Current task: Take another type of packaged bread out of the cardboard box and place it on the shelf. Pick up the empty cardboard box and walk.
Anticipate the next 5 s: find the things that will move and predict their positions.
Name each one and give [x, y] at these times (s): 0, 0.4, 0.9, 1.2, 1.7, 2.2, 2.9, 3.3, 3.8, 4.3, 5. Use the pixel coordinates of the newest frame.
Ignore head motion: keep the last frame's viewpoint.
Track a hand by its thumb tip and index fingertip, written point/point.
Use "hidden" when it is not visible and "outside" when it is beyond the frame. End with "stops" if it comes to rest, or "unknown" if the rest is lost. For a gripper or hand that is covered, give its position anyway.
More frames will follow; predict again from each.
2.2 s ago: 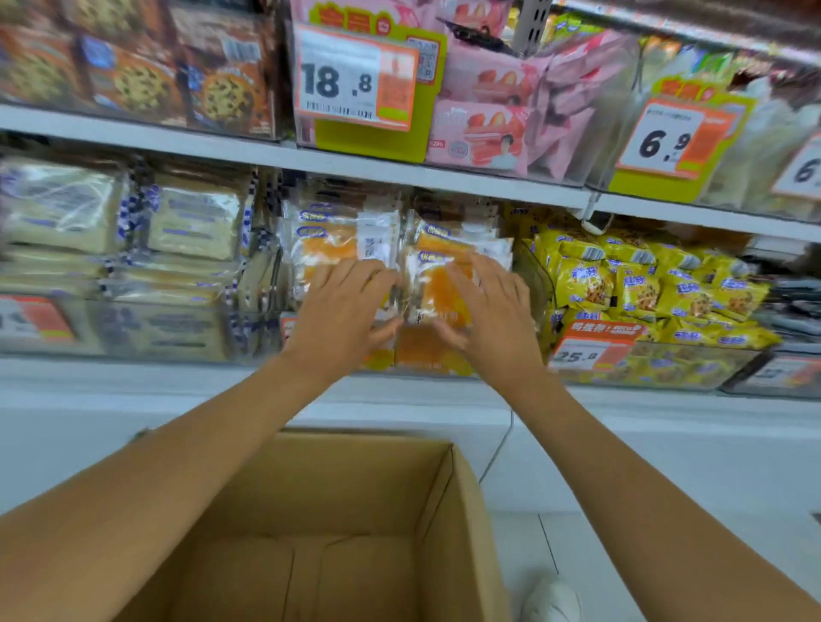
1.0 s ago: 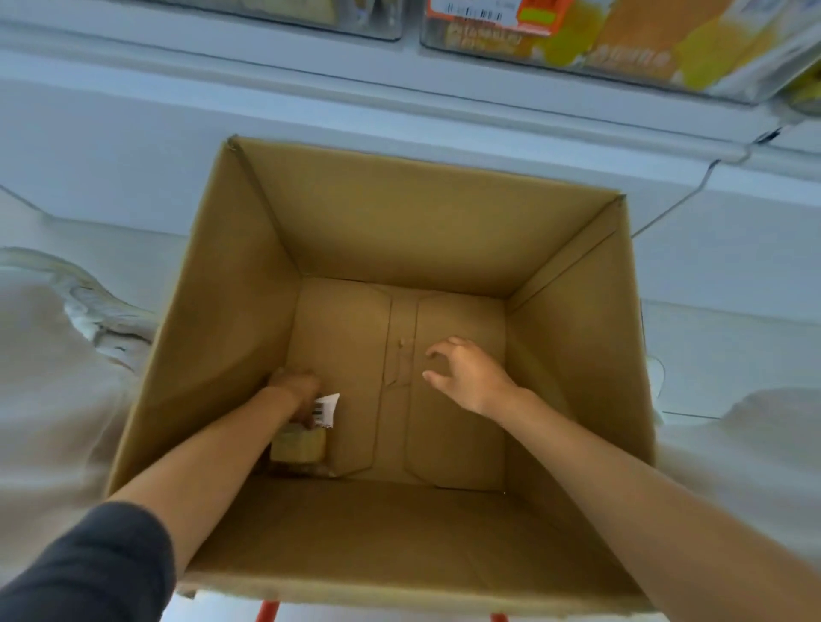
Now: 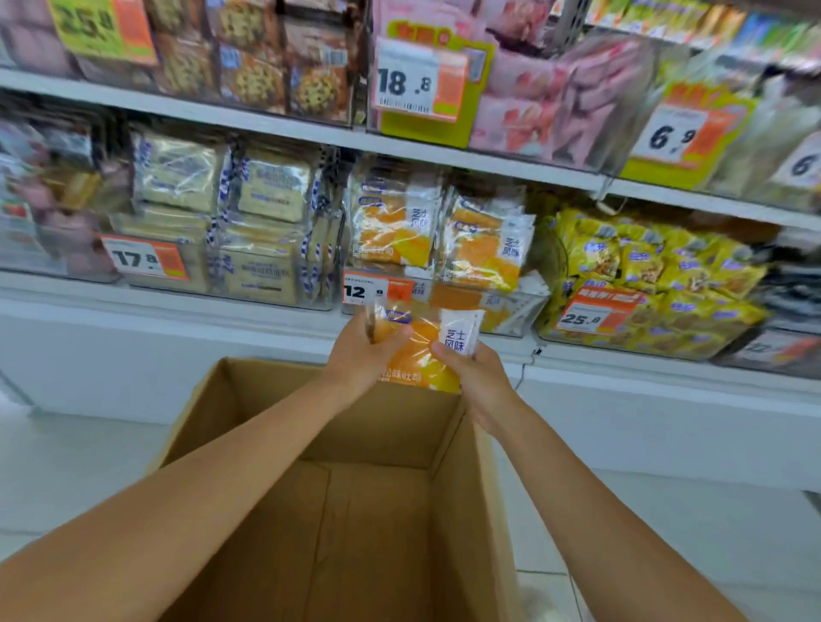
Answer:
orange and white bread packet: [423, 346] [497, 255] [493, 243] [489, 256] [485, 252] [480, 256] [474, 256] [476, 256] [486, 256] stops
open brown cardboard box: [346, 507] [346, 507] [346, 507] [346, 507] [346, 507] [346, 507] [346, 507] [346, 507] [346, 507] [319, 562] [487, 562]
left hand: [411, 327]/[399, 318] [490, 263]/[476, 177] [477, 269]/[482, 197] [475, 285]/[476, 206] [465, 281]/[473, 197] [459, 256]/[442, 192] [458, 264]/[446, 207] [426, 243]/[413, 196] [326, 387]/[306, 331] [162, 553]/[172, 534] [357, 536]/[343, 502]
right hand: [429, 346]/[433, 342] [504, 253]/[526, 240] [502, 242]/[529, 220] [502, 258]/[532, 247] [499, 255]/[568, 215] [471, 249]/[494, 219] [454, 242]/[471, 213] [455, 249]/[470, 213] [435, 423]/[447, 383] [451, 591]/[490, 551] outside

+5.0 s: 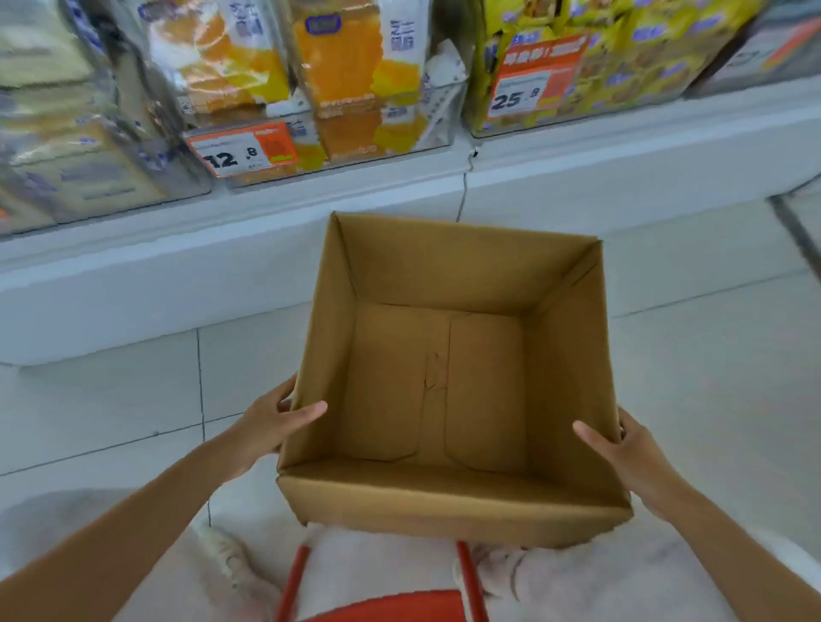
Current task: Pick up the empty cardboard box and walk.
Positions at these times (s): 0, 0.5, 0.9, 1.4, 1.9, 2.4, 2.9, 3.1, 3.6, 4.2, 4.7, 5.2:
open brown cardboard box: [449, 381] [722, 351] outside outside outside outside outside outside outside outside outside outside
left hand: [327, 404]/[315, 373] [652, 276]/[604, 236] outside outside outside outside outside outside outside outside outside outside
right hand: [572, 420]/[581, 403] outside outside outside outside outside outside outside outside outside outside outside

